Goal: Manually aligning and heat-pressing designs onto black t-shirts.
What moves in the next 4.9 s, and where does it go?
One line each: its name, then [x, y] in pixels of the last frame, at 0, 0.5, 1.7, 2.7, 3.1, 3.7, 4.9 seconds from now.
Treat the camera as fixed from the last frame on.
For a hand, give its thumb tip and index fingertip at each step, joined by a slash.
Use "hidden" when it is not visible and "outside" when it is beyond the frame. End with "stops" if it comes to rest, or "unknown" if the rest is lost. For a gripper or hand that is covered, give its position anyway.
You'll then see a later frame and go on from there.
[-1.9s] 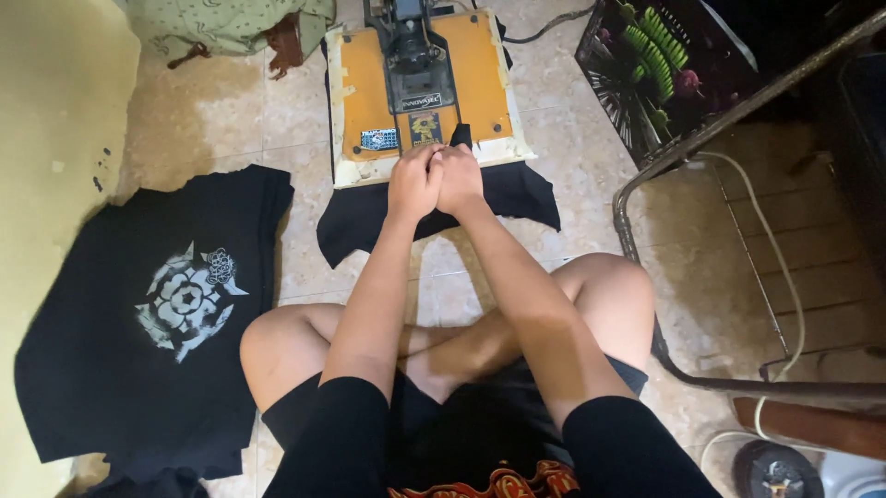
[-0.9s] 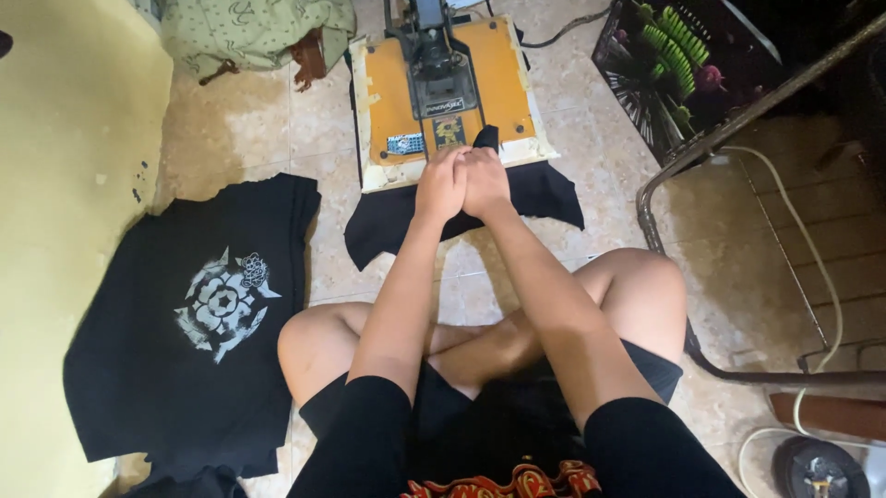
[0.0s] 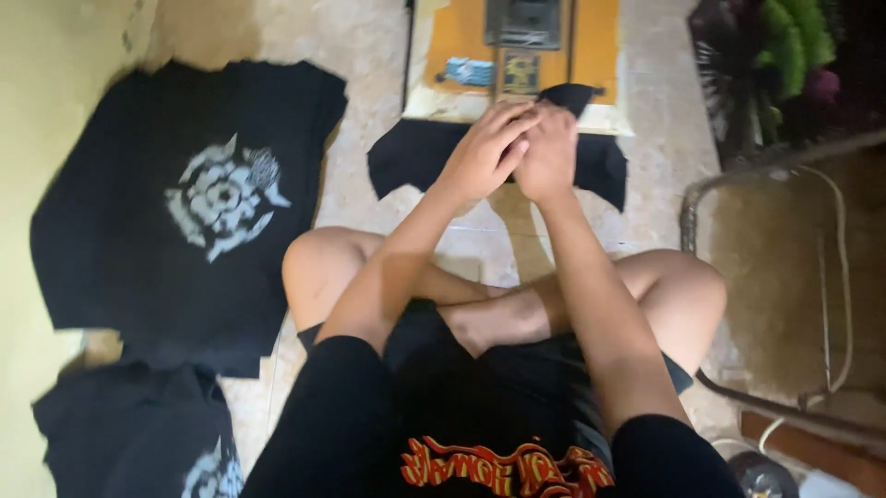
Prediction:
orange heat press lid with handle: [519, 55] [467, 93] stops
stack of black shirt panels with white flower print: [187, 214] [187, 214] [174, 229] [180, 216] [180, 214] [190, 213] [177, 216]
left hand: [522, 140]/[536, 116] [270, 207]/[242, 180] [231, 160]/[240, 179] [300, 193]/[281, 160] [272, 194]/[261, 165] [308, 196]/[292, 163] [260, 190]/[262, 176]
right hand: [512, 134]/[515, 121] [289, 208]/[267, 176] [303, 171]/[289, 149] [288, 115]/[294, 100] [290, 112]/[297, 105] [316, 119]/[320, 125] [312, 154]/[309, 137]

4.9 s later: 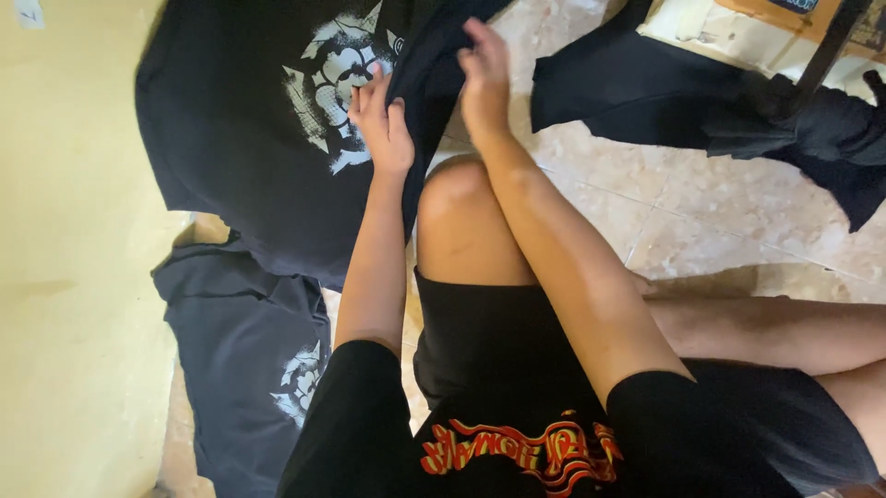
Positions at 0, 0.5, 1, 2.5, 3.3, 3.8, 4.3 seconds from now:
stack of black shirt panels with white flower print: [293, 111] [301, 116] [304, 125] [296, 106] stops
left hand: [394, 99]/[397, 76] [424, 114]/[419, 81] [465, 130]/[440, 75] [398, 65]/[380, 19] [382, 61]/[375, 20] [389, 67]/[373, 16] [387, 65]/[381, 29]
right hand: [464, 56]/[466, 27] [497, 11]/[493, 32] unknown

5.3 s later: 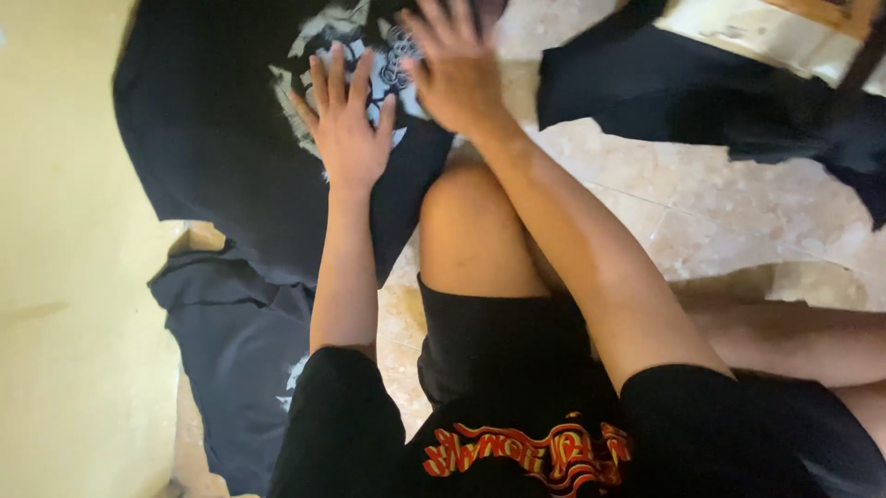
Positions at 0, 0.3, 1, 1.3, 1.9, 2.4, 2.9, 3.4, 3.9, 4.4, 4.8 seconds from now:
orange heat press lid with handle: [796, 28] [796, 28] [796, 28] [796, 28] [796, 28] outside outside outside outside outside outside
stack of black shirt panels with white flower print: [291, 111] [314, 99] stops
left hand: [397, 93]/[378, 52] [394, 94]/[366, 49] [341, 112]/[290, 73] [347, 119]/[299, 77] [593, 137]/[592, 100] [678, 121]/[696, 82] [779, 147]/outside [807, 89]/outside [788, 86]/[855, 16] [797, 95]/[848, 36] [797, 133]/[844, 62]
right hand: [403, 61]/[395, 14] [413, 49]/outside [345, 112]/[322, 71] [394, 57]/outside [799, 157]/[813, 131] outside [829, 164]/outside [818, 101]/outside [832, 119]/[862, 77] [824, 118]/[869, 84] [827, 142]/[870, 116]

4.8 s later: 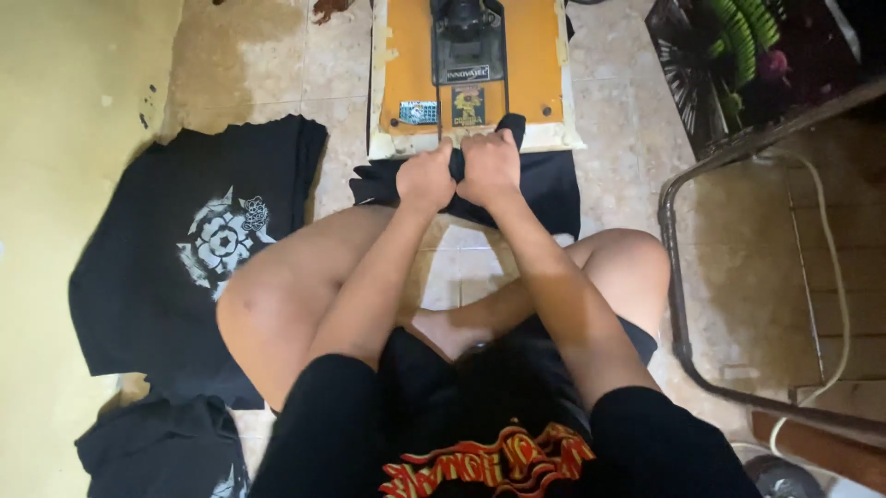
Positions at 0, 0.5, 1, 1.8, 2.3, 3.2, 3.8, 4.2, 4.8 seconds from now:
orange heat press lid with handle: [471, 72] [479, 82] [473, 85] [474, 84] [475, 84] [481, 76] [482, 93] [471, 61] [497, 66]
left hand: [449, 179]/[447, 144] [455, 186]/[449, 159] [449, 179]/[448, 148] [450, 180]/[448, 147] [448, 179]/[448, 148] [453, 104]/[457, 139] [466, 129]/[460, 140] [462, 106]/[456, 116] outside
right hand: [464, 178]/[471, 160] [466, 182]/[470, 164] [471, 187]/[470, 161] [470, 187]/[472, 163] [472, 183]/[472, 163] [449, 179]/[464, 163] [450, 177]/[470, 173] [431, 130]/[459, 136] [416, 33]/outside

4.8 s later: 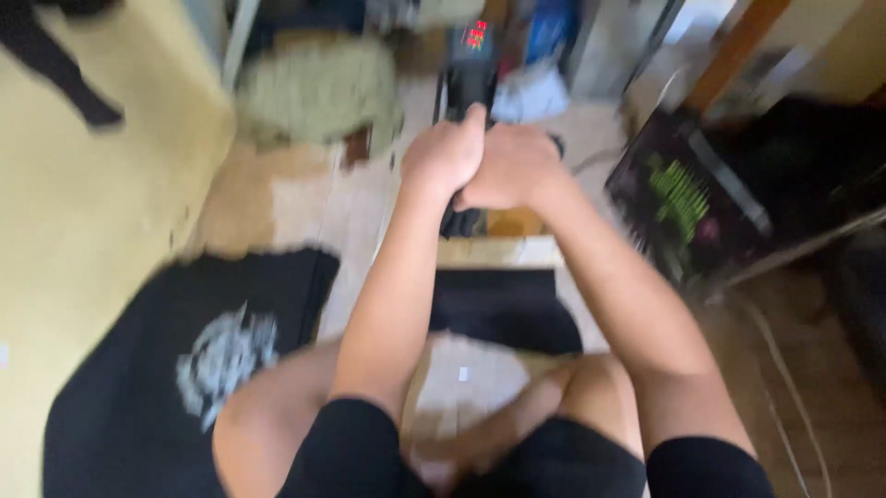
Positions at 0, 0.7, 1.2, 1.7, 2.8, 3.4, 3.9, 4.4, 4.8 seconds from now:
orange heat press lid with handle: [491, 214] [480, 124] [466, 130] hidden hidden hidden hidden hidden hidden
plain black t-shirt panel: [496, 307] [496, 307] [496, 307] hidden [479, 223] [463, 223] [464, 219] [470, 251] [476, 298]
left hand: [487, 107]/[467, 141] outside outside unknown
right hand: [447, 205]/[479, 130] outside outside unknown

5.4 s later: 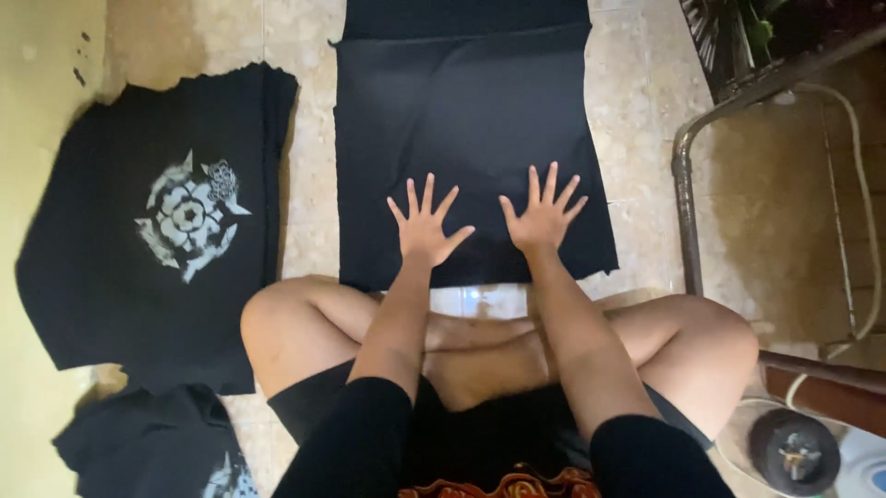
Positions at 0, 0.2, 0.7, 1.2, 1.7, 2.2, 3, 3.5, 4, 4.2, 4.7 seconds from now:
plain black t-shirt panel: [468, 138] [471, 158] [481, 191] [475, 179] [479, 190] [479, 186] [477, 191] [480, 201] [480, 193] [480, 192] [483, 206]
left hand: [473, 227]/[455, 189] [474, 237]/[458, 195] [480, 297]/[463, 248] [426, 191]/[413, 180] [408, 195]/[384, 166] [458, 202]/[453, 170] [464, 213]/[464, 181] [466, 225]/[466, 195] [465, 236]/[460, 205] [465, 239]/[461, 207] [460, 237]/[428, 203]
right hand: [501, 196]/[532, 165] [508, 203]/[539, 174] [521, 238]/[547, 229] [541, 186]/[552, 166] [545, 180]/[573, 153] [487, 182]/[499, 151] [494, 203]/[512, 169] [491, 206]/[508, 173] [477, 218]/[496, 188] [485, 220]/[506, 191] [482, 217]/[509, 222]

